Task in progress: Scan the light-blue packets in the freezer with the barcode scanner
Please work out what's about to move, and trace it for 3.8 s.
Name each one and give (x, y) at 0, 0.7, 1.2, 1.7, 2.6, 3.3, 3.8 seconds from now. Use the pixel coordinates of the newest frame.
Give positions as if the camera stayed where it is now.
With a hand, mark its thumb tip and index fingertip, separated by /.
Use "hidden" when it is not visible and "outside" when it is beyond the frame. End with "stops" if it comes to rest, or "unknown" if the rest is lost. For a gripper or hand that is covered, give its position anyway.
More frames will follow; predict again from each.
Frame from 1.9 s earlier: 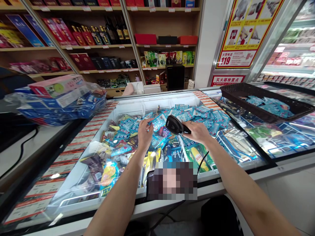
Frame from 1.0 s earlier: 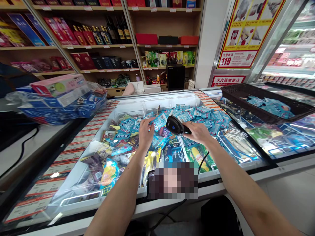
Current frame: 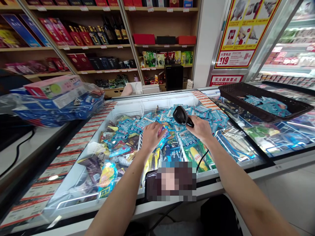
black barcode scanner: (182, 116) (181, 117) (181, 118) (181, 118) (175, 124) stops
light-blue packet: hidden hidden hidden (163, 127) (158, 121) stops
left hand: (166, 131)/(164, 126) (182, 140)/(179, 131) (182, 141)/(175, 132) (176, 140)/(170, 128) (156, 125)/(154, 120) stops
right hand: (188, 124)/(188, 117) (187, 125)/(187, 117) (187, 126)/(187, 118) (186, 126)/(187, 118) (183, 132)/(181, 124) stops

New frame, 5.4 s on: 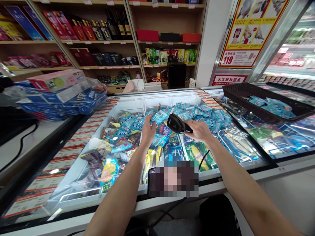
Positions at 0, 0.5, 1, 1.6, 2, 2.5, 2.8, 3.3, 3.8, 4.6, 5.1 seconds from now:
black barcode scanner: (178, 124) (177, 124) (177, 124) (178, 122) (179, 121) (181, 120) (183, 117) stops
light-blue packet: (159, 118) (159, 117) (158, 117) (158, 117) (145, 119) (144, 119) hidden hidden hidden hidden hidden
right hand: (185, 131)/(183, 123) (185, 131)/(183, 124) (185, 132)/(183, 124) (186, 130)/(184, 121) (187, 129)/(185, 121) (188, 128)/(187, 120) (189, 125)/(189, 118) stops

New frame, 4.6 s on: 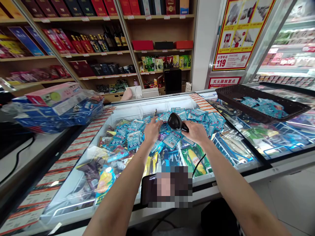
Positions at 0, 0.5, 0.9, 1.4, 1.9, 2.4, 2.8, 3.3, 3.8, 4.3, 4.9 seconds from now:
black barcode scanner: (176, 122) (176, 122) (173, 126) (171, 128) (169, 131) (169, 132) (169, 131) (172, 129) stops
light-blue packet: (163, 118) (157, 124) (140, 120) (153, 127) (154, 126) (154, 126) (154, 126) (135, 126) (136, 126) hidden hidden
left hand: (163, 123)/(163, 122) (154, 122)/(154, 122) (143, 127)/(133, 119) (149, 129)/(149, 124) (148, 128)/(149, 124) (149, 128)/(149, 124) (149, 129)/(149, 124) (133, 129)/(131, 123) (148, 134)/(149, 129) (150, 136)/(158, 133) (154, 135)/(151, 126)
right hand: (183, 130)/(182, 123) (183, 131)/(182, 123) (180, 133)/(179, 125) (180, 135)/(177, 126) stops

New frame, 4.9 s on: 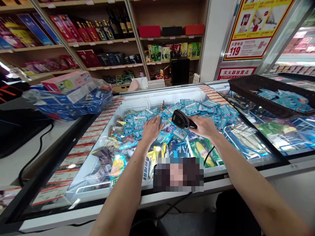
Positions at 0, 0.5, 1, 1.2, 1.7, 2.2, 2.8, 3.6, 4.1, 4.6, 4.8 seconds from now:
light-blue packet: (160, 121) (162, 119) (163, 117) (163, 115) (164, 115) (165, 115) (157, 114) (150, 118) hidden hidden hidden
left hand: (163, 124)/(161, 116) (160, 119)/(156, 115) (160, 119)/(158, 117) (160, 119)/(157, 118) (161, 120)/(159, 119) (161, 120)/(159, 119) (156, 118)/(151, 114) (151, 121)/(150, 116) (178, 130)/(175, 124) (173, 128)/(171, 124) (173, 129)/(171, 122)

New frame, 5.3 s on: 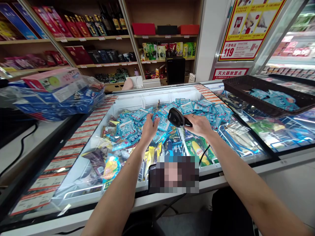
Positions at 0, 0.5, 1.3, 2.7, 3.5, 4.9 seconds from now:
light-blue packet: (161, 122) (160, 117) (160, 117) (149, 118) hidden hidden
left hand: (159, 119)/(155, 116) (158, 118)/(155, 115) (157, 119)/(156, 115) (148, 121)/(141, 112) (166, 123)/(167, 118) (163, 122)/(164, 120)

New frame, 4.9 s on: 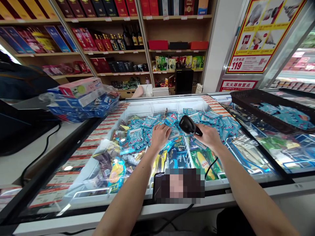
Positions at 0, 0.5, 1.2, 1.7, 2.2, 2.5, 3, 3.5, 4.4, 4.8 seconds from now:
black barcode scanner: (189, 126) (187, 128) (185, 130) (185, 129) (196, 116) (214, 114) (230, 109) (216, 112) (195, 115) (200, 112)
light-blue packet: (170, 123) (169, 124) (168, 124) (168, 124) (163, 124) hidden hidden hidden hidden hidden
left hand: (171, 131)/(172, 129) (170, 130)/(167, 123) (162, 126)/(160, 125) (162, 125)/(160, 125) (158, 126)/(157, 120) (177, 133)/(178, 125) (209, 149)/(216, 142) (196, 136)/(198, 127) (172, 129)/(171, 127) (176, 127)/(170, 117)
right hand: (195, 133)/(195, 126) (194, 135)/(193, 127) (192, 138)/(191, 130) (193, 137)/(191, 129) (201, 127)/(203, 119) (215, 123)/(217, 122) (230, 120)/(228, 122) unknown

